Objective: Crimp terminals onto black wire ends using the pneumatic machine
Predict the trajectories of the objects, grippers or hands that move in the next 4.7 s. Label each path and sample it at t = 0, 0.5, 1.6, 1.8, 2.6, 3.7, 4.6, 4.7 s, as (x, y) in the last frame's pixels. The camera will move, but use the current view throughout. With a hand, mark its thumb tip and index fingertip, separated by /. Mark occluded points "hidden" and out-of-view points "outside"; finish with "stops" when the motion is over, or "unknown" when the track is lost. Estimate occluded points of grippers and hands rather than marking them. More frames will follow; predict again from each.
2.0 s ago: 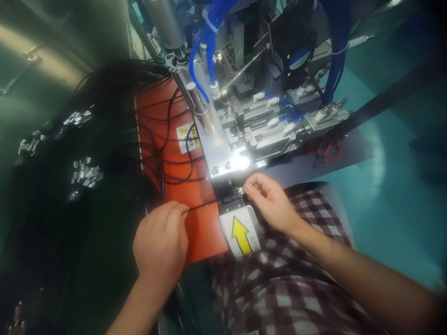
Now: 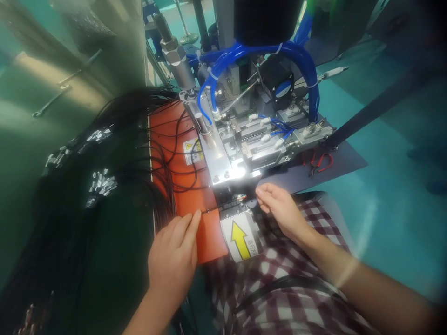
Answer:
black cable with stripped end: (207, 212) (207, 211) (205, 210) (202, 195) (200, 192) (196, 196) stops
left hand: (188, 232)/(199, 214) (190, 230)/(199, 213) (193, 233)/(197, 212) (193, 221)/(195, 200) (191, 215)/(194, 194) (177, 222)/(188, 184) (183, 246)/(204, 238) (178, 248)/(196, 239)
right hand: (253, 188)/(261, 199) (244, 193)/(249, 206) (292, 233)/(295, 237) (291, 236)/(293, 240) (283, 270)/(287, 274) outside (257, 330)/outside (265, 315)/outside

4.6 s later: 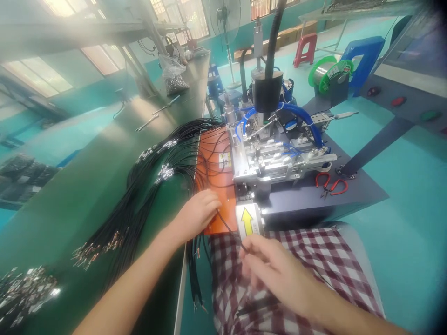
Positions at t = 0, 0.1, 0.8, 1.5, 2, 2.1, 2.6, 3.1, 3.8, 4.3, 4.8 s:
black cable with stripped end: (230, 232) (233, 228) (248, 211) (248, 205) (243, 199) (243, 198) (244, 200) (246, 200) (248, 202) (247, 205) (251, 199)
left hand: (210, 208)/(223, 210) (209, 206)/(218, 207) (250, 213)/(251, 216) (251, 205)/(249, 214) (243, 198)/(248, 205) (243, 199)/(248, 207) (246, 201)/(244, 210) (247, 201)/(245, 208) (248, 203)/(250, 205) (248, 204)/(244, 208) (251, 199)/(251, 203)
right hand: (247, 260)/(245, 267) (253, 247)/(252, 259) (257, 217)/(259, 217) (256, 202)/(253, 203) (254, 195)/(245, 190) (254, 195)/(242, 191) (258, 199)/(244, 194) (258, 203)/(254, 200) (253, 205)/(253, 210) (253, 208)/(254, 215) (255, 201)/(257, 209)

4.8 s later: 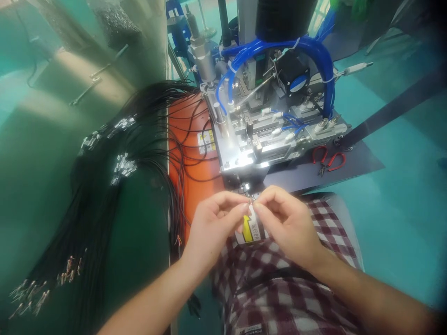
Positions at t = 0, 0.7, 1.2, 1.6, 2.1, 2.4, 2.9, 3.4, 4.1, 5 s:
black cable with stripped end: (250, 203) (244, 201) (247, 200) (250, 205) (247, 201) (246, 202) (247, 206) (246, 207) (253, 221) (244, 203)
left hand: (251, 205)/(250, 206) (246, 203)/(244, 210) (247, 201)/(246, 205) (251, 205)/(247, 212) (245, 203)/(243, 208) (246, 204)/(244, 209) (249, 206)/(245, 213) (248, 204)/(244, 212) (258, 225)/(248, 227) (244, 204)/(240, 212)
right hand: (256, 206)/(260, 216) (245, 197)/(248, 204) (249, 201)/(251, 207) (251, 203)/(258, 212) (250, 200)/(253, 209) (250, 200)/(249, 205) (245, 207)/(251, 211) (246, 205)/(250, 213) (251, 216)/(252, 221) (247, 206)/(252, 213)

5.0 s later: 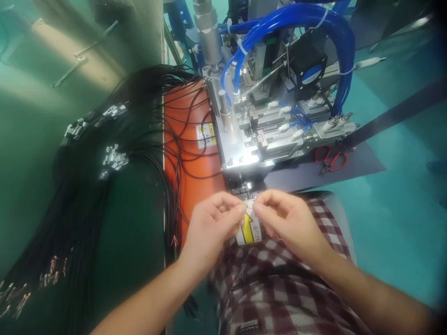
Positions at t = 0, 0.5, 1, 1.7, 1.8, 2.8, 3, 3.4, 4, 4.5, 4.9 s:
black cable with stripped end: (248, 205) (247, 204) (251, 209) (265, 237) (265, 238) (259, 218) (259, 218) (257, 216) (256, 216) (247, 204) (248, 190)
left hand: (248, 205)/(243, 214) (247, 205)/(239, 214) (251, 208)/(244, 217) (267, 239)/(259, 244) (267, 239)/(259, 244) (260, 218)/(254, 224) (260, 217)/(255, 222) (258, 219)/(253, 224) (259, 220)/(253, 227) (251, 207)/(245, 214) (254, 193)/(249, 199)
right hand: (251, 208)/(256, 215) (246, 204)/(253, 212) (253, 205)/(260, 211) (270, 238)/(275, 247) (270, 239)/(276, 248) (270, 217)/(270, 228) (271, 218)/(273, 229) (262, 213)/(266, 226) (261, 215)/(262, 223) (261, 193)/(264, 203) (252, 188)/(251, 193)

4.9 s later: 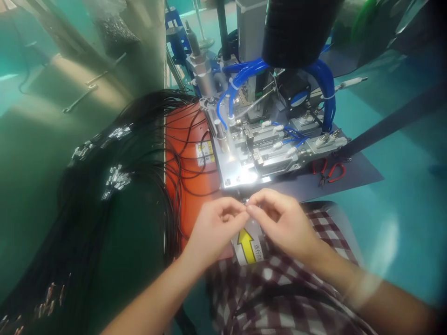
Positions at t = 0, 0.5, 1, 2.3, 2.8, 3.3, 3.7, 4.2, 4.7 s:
left hand: (252, 213)/(248, 218) (246, 208)/(243, 214) (242, 207)/(238, 215) (243, 209)/(239, 217) (246, 212)/(241, 220) (247, 213)/(243, 220) (249, 212)/(246, 217) (249, 214)/(242, 226) (249, 215)/(241, 226)
right hand: (250, 207)/(250, 211) (249, 202)/(250, 212) (246, 210)/(246, 215) (245, 211)/(247, 218) (249, 208)/(252, 219) (248, 214)/(253, 222) (250, 212)/(257, 223) (253, 216)/(257, 227) (250, 211)/(251, 221)

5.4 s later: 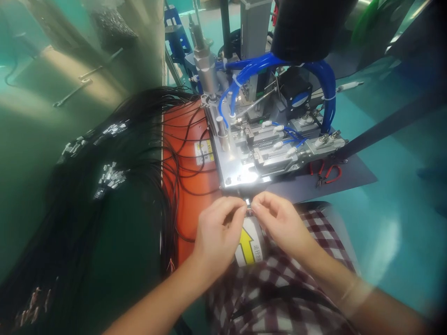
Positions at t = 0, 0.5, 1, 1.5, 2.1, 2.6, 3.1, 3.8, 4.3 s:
black cable with stripped end: (247, 207) (245, 203) (249, 201) (238, 217) (245, 214) stops
left hand: (244, 210)/(248, 213) (236, 209)/(242, 208) (235, 213)/(246, 200) (248, 216)/(246, 207) (248, 215)/(244, 219) stops
right hand: (250, 204)/(256, 213) (250, 197)/(256, 208) (250, 197)/(255, 207) (253, 204)/(257, 213) (249, 213)/(252, 220) (248, 212)/(251, 217) (248, 212)/(253, 219) (249, 213)/(253, 219) (252, 215)/(254, 218)

